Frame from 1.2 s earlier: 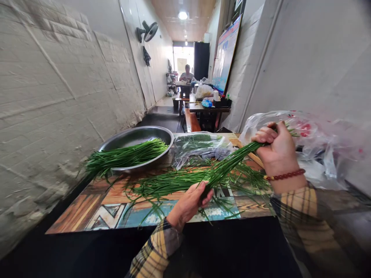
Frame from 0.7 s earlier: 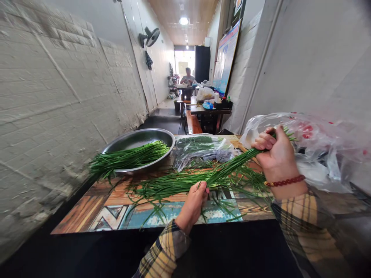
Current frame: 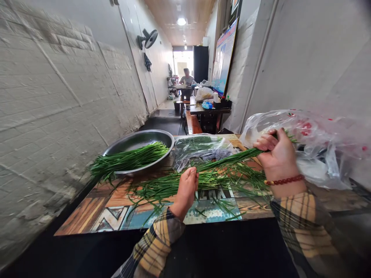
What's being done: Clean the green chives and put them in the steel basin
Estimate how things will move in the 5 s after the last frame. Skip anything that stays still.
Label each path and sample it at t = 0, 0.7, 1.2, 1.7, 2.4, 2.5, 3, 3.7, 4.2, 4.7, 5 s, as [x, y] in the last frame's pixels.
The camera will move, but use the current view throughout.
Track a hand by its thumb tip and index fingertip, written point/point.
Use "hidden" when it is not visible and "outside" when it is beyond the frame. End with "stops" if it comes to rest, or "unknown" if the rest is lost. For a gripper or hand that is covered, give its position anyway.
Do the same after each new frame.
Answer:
bunch of green chives: [237, 158] [246, 156] [239, 158] [241, 162] [237, 163] [238, 162] [240, 170] [159, 157] [142, 158] hidden hidden
loose pile of chives: [173, 185] [173, 185] [173, 185] [173, 185] [173, 185] [173, 185] [173, 185] [173, 185] [173, 185] [173, 185] [187, 181]
left hand: [199, 168]/[196, 177] [198, 159]/[201, 154] [222, 171]/[224, 175] [209, 182]/[209, 187] [204, 188]/[206, 187] [206, 190]/[207, 191] [194, 182]/[196, 178] [163, 163]/[164, 162] [146, 160]/[143, 150] [185, 177]/[187, 163] [195, 191]/[197, 174]
right hand: [277, 127]/[276, 135] [287, 129]/[286, 136] [273, 127]/[272, 136] [281, 126]/[281, 135] [269, 128]/[269, 134] [267, 130]/[268, 135] [259, 139]/[263, 143] [199, 186]/[197, 185] [199, 188]/[197, 192] [199, 204]/[194, 204] [217, 201]/[212, 202]

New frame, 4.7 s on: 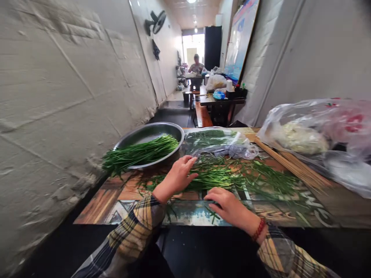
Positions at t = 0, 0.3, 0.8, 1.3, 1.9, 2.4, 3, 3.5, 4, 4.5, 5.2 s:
loose pile of chives: [200, 178] [198, 180] [194, 171] [192, 175] [200, 164] [199, 168] [197, 165] [199, 158] stops
left hand: [196, 174]/[198, 159] [206, 189]/[209, 171] [197, 176]/[201, 167] [191, 183]/[195, 178] [196, 170]/[203, 159] [205, 168]/[212, 160] [210, 170]/[213, 169] [213, 173]/[211, 176] [203, 164]/[205, 163] [204, 165]/[207, 164] [205, 161]/[208, 155]
right hand: [212, 205]/[206, 204] [232, 203]/[226, 204] [237, 197]/[232, 201] [237, 196]/[232, 201] [236, 195]/[232, 201] [236, 196]/[232, 201] [230, 152]/[226, 154] [222, 161]/[220, 162] [221, 165]/[220, 165] [223, 158]/[222, 162] [224, 156]/[222, 157]

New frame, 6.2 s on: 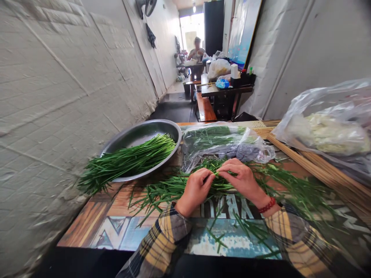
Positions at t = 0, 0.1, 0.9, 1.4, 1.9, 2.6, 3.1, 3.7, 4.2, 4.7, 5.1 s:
small handful of chives: [203, 180] [203, 180] [189, 172] [192, 171] [198, 173] [196, 177] [199, 178] [198, 177] [201, 178] [199, 173] [197, 170]
left hand: [215, 176]/[214, 183] [215, 175]/[214, 184] [198, 166]/[199, 173] [201, 168]/[201, 175] [205, 175]/[209, 176] [205, 172]/[208, 172] [207, 177]/[211, 176] [210, 174]/[210, 181] [213, 177]/[213, 183] [208, 172]/[208, 179] [205, 167]/[205, 173]
right hand: [220, 173]/[218, 175] [219, 172]/[218, 175] [221, 179]/[219, 175] [233, 160]/[229, 156] [224, 177]/[217, 170] [227, 181]/[227, 183] [223, 180]/[223, 181] [238, 162]/[234, 168] [225, 171]/[224, 174] [246, 158]/[243, 165] [235, 178]/[235, 180]

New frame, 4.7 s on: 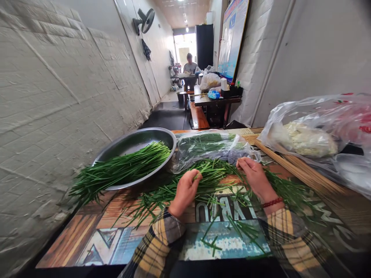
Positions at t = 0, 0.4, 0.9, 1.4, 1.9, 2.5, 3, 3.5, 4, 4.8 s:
small handful of chives: [194, 178] [192, 175] [193, 175] [201, 183] [209, 183] [191, 173] [198, 180] [206, 182] stops
left hand: [203, 177]/[203, 184] [200, 172]/[200, 178] [200, 172]/[203, 177] [208, 177]/[211, 179] [212, 181]/[210, 189] [197, 171]/[196, 179] [205, 177]/[206, 181] [211, 182]/[208, 190] [212, 182]/[208, 190] [209, 180]/[206, 190]
right hand: [237, 162]/[235, 169] [228, 182]/[229, 184] [227, 184]/[227, 186] [219, 177]/[219, 181] [225, 169]/[221, 170] [228, 188]/[228, 189] [215, 181]/[215, 185] [222, 171]/[219, 171] [221, 173]/[217, 171] [227, 169]/[223, 168]

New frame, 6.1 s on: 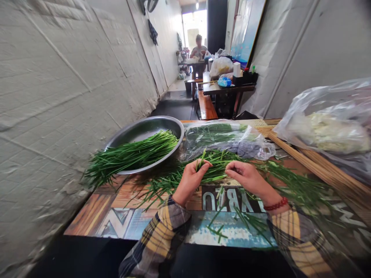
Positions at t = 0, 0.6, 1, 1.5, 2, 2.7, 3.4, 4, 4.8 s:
small handful of chives: [199, 164] [204, 170] [192, 162] [204, 168] [211, 173] [211, 171] [190, 162] [187, 160] [166, 165]
left hand: [210, 165]/[211, 169] [214, 172]/[212, 177] [199, 160]/[204, 162] [209, 167]/[212, 169] [220, 174]/[217, 183] [218, 171]/[212, 181] [200, 158]/[200, 163] [195, 156]/[196, 161] [156, 145]/[161, 150]
right hand: [226, 172]/[227, 176] [233, 166]/[231, 164] [238, 160]/[236, 164] [237, 160]/[233, 167] [236, 160]/[234, 168] [225, 167]/[227, 176] [263, 153]/[266, 161] [248, 158]/[249, 162] [191, 181]/[188, 188]

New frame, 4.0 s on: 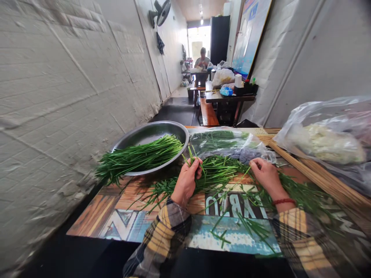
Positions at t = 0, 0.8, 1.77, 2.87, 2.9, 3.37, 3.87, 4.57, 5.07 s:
small handful of chives: [192, 162] [176, 165] [151, 181] [193, 198] [193, 199] [189, 201] [203, 190] [213, 193] [216, 202]
left hand: [200, 159]/[201, 164] [169, 145]/[173, 151] [163, 175]/[161, 181] [198, 205]/[207, 204] [198, 205]/[206, 205] [188, 211]/[201, 200] [201, 190]/[210, 186] [211, 198]/[216, 197] [210, 205]/[217, 204]
right hand: [250, 162]/[251, 166] [198, 182]/[194, 188] [248, 185]/[241, 181] [235, 186]/[227, 185] [236, 189]/[227, 189] [235, 189]/[233, 189] [238, 188]/[235, 185] [260, 178]/[255, 175] [233, 196]/[231, 200]

